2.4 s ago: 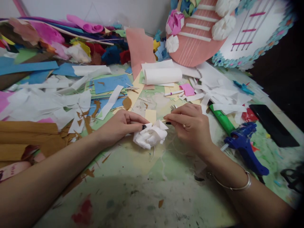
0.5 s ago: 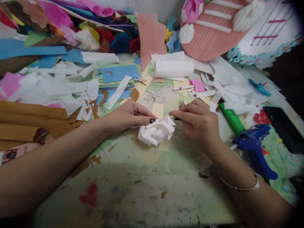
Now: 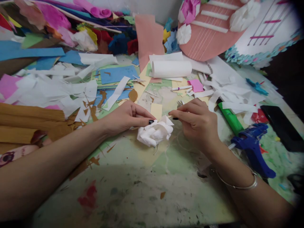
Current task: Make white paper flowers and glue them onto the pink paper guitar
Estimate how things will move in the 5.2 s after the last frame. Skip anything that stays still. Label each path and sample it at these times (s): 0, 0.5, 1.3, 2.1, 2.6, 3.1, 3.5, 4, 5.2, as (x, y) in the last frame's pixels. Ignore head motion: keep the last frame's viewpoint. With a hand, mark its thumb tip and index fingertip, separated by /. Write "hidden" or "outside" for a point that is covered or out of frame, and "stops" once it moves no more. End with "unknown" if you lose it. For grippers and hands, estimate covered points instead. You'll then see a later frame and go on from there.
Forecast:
white paper flower: (155, 132) (155, 131) (154, 131) (153, 128) (153, 115) (157, 117) (156, 126) (156, 128) (154, 129)
thin wooden stick: (169, 117) (169, 117) (169, 116) (172, 114) (186, 93) (165, 99) (159, 106) (152, 111) (179, 117)
left hand: (152, 124)/(156, 121) (152, 124)/(156, 121) (152, 124)/(157, 121) (151, 120)/(154, 119) (150, 110)/(152, 108) (155, 109)/(157, 111) (160, 125)/(161, 117) (162, 126)/(160, 117) (158, 127)/(158, 110)
right hand: (181, 111)/(169, 116) (181, 111)/(169, 116) (179, 112)/(170, 115) (187, 111)/(180, 115) (202, 102)/(194, 105) (169, 119)/(171, 118) (170, 120)/(167, 120) (163, 129)/(168, 124) (191, 113)/(193, 119)

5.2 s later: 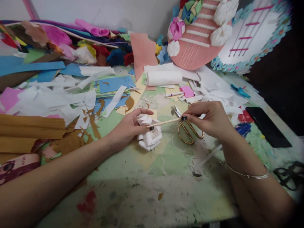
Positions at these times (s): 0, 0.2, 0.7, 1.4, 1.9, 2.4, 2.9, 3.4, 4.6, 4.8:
thin wooden stick: (172, 120) (171, 120) (157, 121) (159, 118) (158, 115) (155, 119) (154, 120) (154, 119) (154, 123) (155, 123)
left hand: (154, 130)/(153, 115) (154, 130)/(154, 115) (157, 133)/(158, 118) (157, 131)/(158, 121) (152, 120)/(150, 107) (154, 122)/(151, 117) (154, 121)/(153, 121) (153, 121)/(153, 120) (153, 125)/(153, 125) (152, 125)/(154, 125)
right hand: (182, 116)/(185, 122) (183, 115)/(185, 120) (178, 120)/(158, 114) (176, 124)/(154, 113) (176, 124)/(156, 112) (178, 126)/(153, 117) (177, 127)/(153, 117) (174, 125)/(156, 118) (170, 128)/(153, 121) (169, 128)/(152, 123)

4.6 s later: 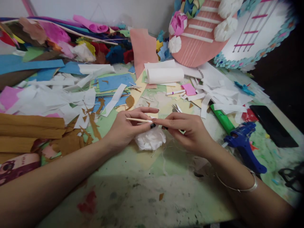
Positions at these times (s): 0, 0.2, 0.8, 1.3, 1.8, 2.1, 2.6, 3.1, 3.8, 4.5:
left hand: (153, 124)/(153, 125) (153, 125)/(154, 125) (153, 125)/(158, 123) (156, 126)/(156, 122) (155, 122)/(156, 123) (154, 124)/(156, 122) (155, 123)/(155, 120) (157, 123)/(161, 125) (159, 127)/(160, 129) (157, 124)/(160, 122)

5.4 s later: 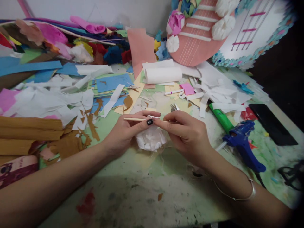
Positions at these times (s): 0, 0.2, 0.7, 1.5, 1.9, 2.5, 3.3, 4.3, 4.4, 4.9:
white paper flower: (151, 135) (150, 135) (149, 133) (148, 130) (149, 133) (149, 133) (150, 129) stops
right hand: (167, 124)/(152, 121) (168, 124)/(154, 119) (169, 125)/(154, 120) (168, 124)/(154, 122) (165, 125)/(154, 122) (163, 123)/(161, 128) (168, 126)/(153, 120) stops

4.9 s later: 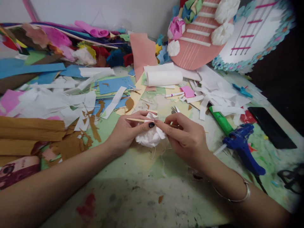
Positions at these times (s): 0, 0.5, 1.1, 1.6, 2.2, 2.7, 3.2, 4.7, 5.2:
white paper flower: (150, 131) (152, 131) (150, 129) (151, 128) (148, 124) (148, 123) (147, 123) (145, 120) (146, 121)
left hand: (154, 125)/(156, 123) (155, 126)/(156, 122) (154, 124)/(154, 119) (154, 124)/(153, 119) (153, 121)/(148, 103) (152, 120)/(146, 105) (153, 121)/(148, 105) (152, 119)/(144, 105) (151, 120)/(144, 106)
right hand: (169, 127)/(155, 124) (168, 128)/(154, 122) (167, 129)/(154, 121) (167, 127)/(154, 122) (165, 129)/(154, 121) (165, 128)/(154, 119) (168, 130)/(151, 119) unknown

